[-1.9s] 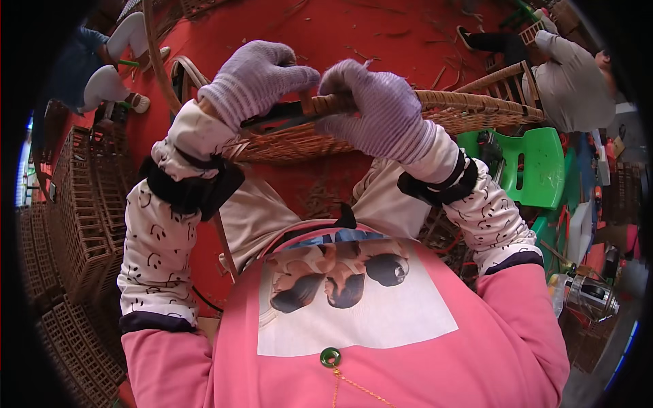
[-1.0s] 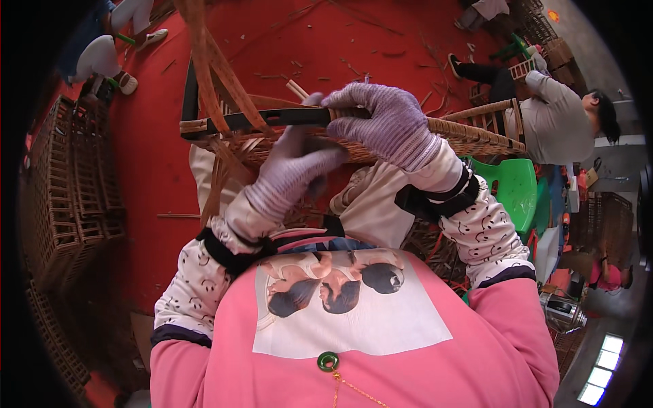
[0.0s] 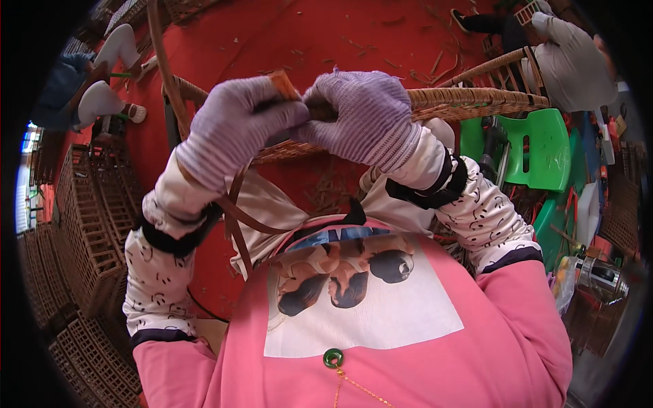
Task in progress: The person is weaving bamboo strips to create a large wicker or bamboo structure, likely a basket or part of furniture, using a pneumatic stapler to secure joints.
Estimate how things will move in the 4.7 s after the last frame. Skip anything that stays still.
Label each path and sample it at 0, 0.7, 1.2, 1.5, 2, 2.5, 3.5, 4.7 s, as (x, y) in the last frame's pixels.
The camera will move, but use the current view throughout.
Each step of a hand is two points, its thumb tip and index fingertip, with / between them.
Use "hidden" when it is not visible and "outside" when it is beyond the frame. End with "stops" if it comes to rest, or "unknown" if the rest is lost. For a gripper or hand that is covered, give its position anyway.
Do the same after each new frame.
woven wicker basket frame: (316, 138) (365, 106) (424, 105) (423, 109) (381, 111) (377, 122) (360, 138) (416, 133)
grey pneumatic stapler: (494, 145) (494, 145) (494, 145) (512, 147) (556, 155) (484, 132) (435, 133) (498, 166)
short bamboo strip: (285, 85) (315, 55) (289, 76) (300, 80) (343, 70) (364, 73) (360, 85) (254, 168)
left hand: (300, 125)/(299, 104) (326, 88)/(324, 92) (302, 99)/(298, 105) (312, 102)/(309, 106) (357, 97)/(350, 99) (373, 104)/(363, 102) (374, 113)/(367, 115) (279, 165)/(278, 157)
right hand: (296, 133)/(317, 109) (401, 105)/(421, 68) (496, 155)/(512, 163) (479, 163)/(487, 153) (556, 168)/(554, 165) (499, 178)/(492, 150) (468, 188)/(463, 159) (488, 165)/(498, 164)

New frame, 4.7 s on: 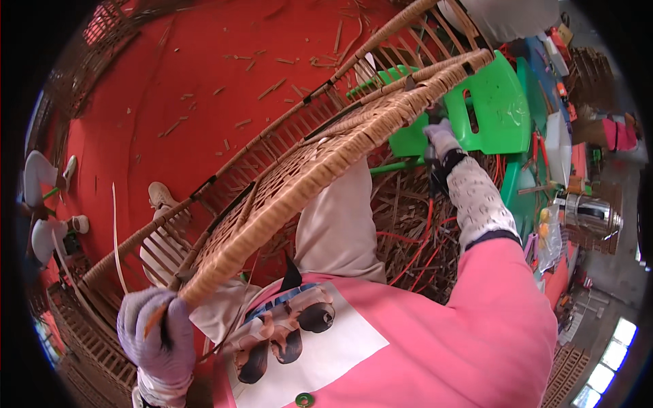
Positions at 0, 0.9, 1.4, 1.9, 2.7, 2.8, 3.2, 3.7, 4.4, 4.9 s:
woven wicker basket frame: (296, 178) (300, 120) (328, 106) (272, 163) (288, 111) (289, 115) (234, 182) (182, 250) (196, 218) (237, 174)
pink-handled pruning shears: hidden (522, 234) (522, 234) (519, 237) (514, 242) (516, 241) (534, 153) (233, 171) (245, 184) hidden
short bamboo strip: (155, 318) (106, 195) (122, 186) (143, 175) (103, 187) (108, 189) (137, 184) (149, 221) hidden hidden
left hand: (173, 300)/(167, 297) (119, 210)/(121, 189) (141, 220)/(133, 210) (135, 211)/(136, 188) (107, 209)/(102, 183) (108, 209)/(104, 185) (131, 203)/(136, 182) (145, 239)/(148, 214) (159, 213)/(167, 203) (202, 207)/(188, 195)
right hand: (425, 131)/(436, 124) (522, 244)/(523, 245) (521, 233)/(531, 228) (561, 223)/(556, 215) (516, 222)/(512, 229) (516, 226)/(516, 234) (528, 157)/(533, 131) (270, 156)/(210, 125) (266, 178)/(240, 150) (477, 93)/(484, 58)

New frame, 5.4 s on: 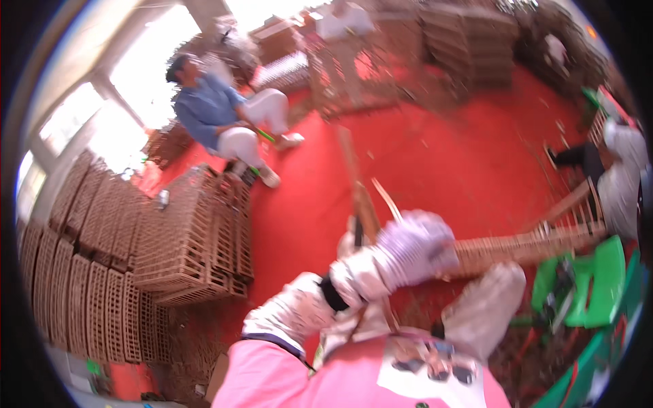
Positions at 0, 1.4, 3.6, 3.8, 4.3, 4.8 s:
woven wicker basket frame: (474, 255) (454, 242) (449, 154) (452, 153) (452, 151) (453, 158)
long bamboo strip: hidden (469, 181) (476, 129) stops
left hand: (448, 256)/(445, 242) (385, 220)/(383, 203) (439, 145)/(422, 134) (440, 145)/(420, 133) (438, 146)/(418, 131) (432, 154)/(418, 135)

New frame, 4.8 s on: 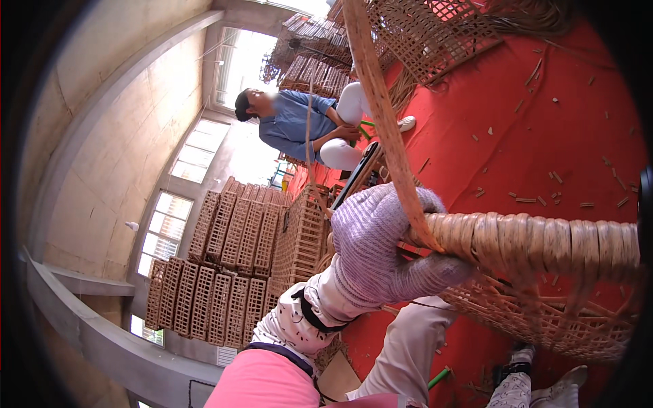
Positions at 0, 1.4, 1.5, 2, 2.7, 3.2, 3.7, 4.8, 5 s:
woven wicker basket frame: (531, 280) outside outside outside outside outside outside outside outside
long bamboo strip: (383, 117) (383, 117) (383, 117) (585, 384) outside outside (371, 369) (441, 280) (436, 279)
left hand: (466, 271)/(434, 212) outside/(387, 382) outside/(385, 386) outside/(387, 395) outside outside/(383, 397) outside outside outside
right hand: (531, 339)/(526, 332) outside outside outside outside outside outside (332, 369)/(344, 393) (345, 357)/(348, 386)

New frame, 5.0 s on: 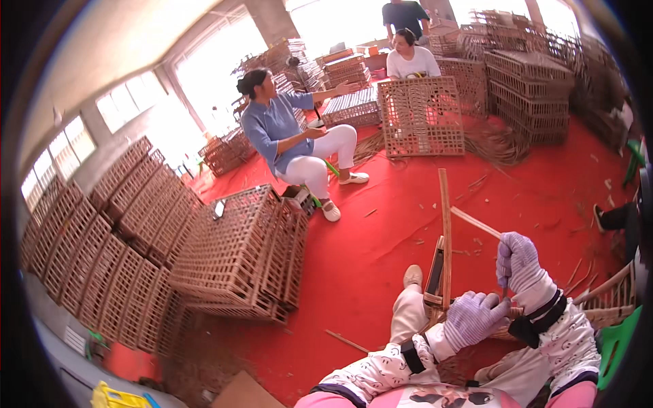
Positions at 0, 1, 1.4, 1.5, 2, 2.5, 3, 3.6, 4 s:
woven wicker basket frame: (505, 321) (502, 311) (505, 317) (506, 320) (510, 317) (504, 316) (494, 313) (509, 310) (509, 294)
long bamboo strip: (488, 230) (491, 216) (509, 243) (508, 247) (502, 215) (484, 256) (492, 305) hidden hidden
left hand: (505, 319)/(505, 300) (503, 314)/(493, 305) (503, 316)/(489, 302) (504, 318)/(490, 303) (500, 313)/(503, 290) (492, 308)/(503, 296) (498, 277)/(502, 264) (499, 339)/(497, 326) unknown
right hand: (504, 232)/(506, 251) (517, 227)/(514, 251) (536, 253)/(541, 284) (538, 257)/(544, 290) (508, 212)/(509, 229) (494, 256)/(498, 245) (499, 295)/(502, 282) (496, 292)/(500, 282) (495, 279)/(499, 270)

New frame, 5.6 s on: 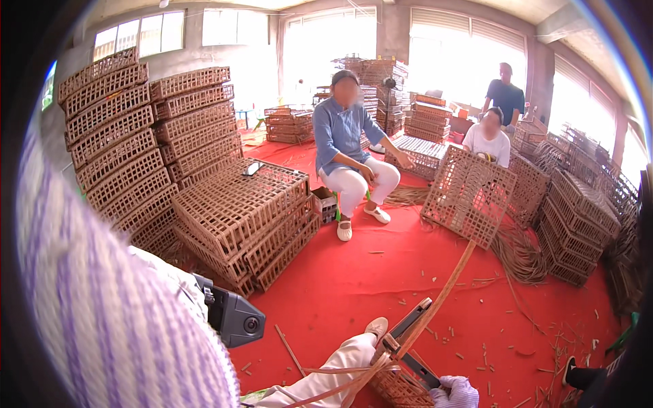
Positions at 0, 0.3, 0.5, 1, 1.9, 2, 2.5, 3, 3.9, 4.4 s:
woven wicker basket frame: (413, 382) (413, 383) (412, 385) (428, 400) (423, 400) (423, 400) (426, 404) (447, 396) (437, 397) (439, 394)
right hand: (433, 390)/(443, 381) (434, 389)/(444, 381) (435, 392)/(444, 383) (434, 388)/(445, 379) (430, 390)/(440, 380) (430, 389)/(440, 380) (431, 389)/(443, 380) (453, 365)/(459, 355) (452, 379)/(459, 367) (452, 378)/(459, 366)

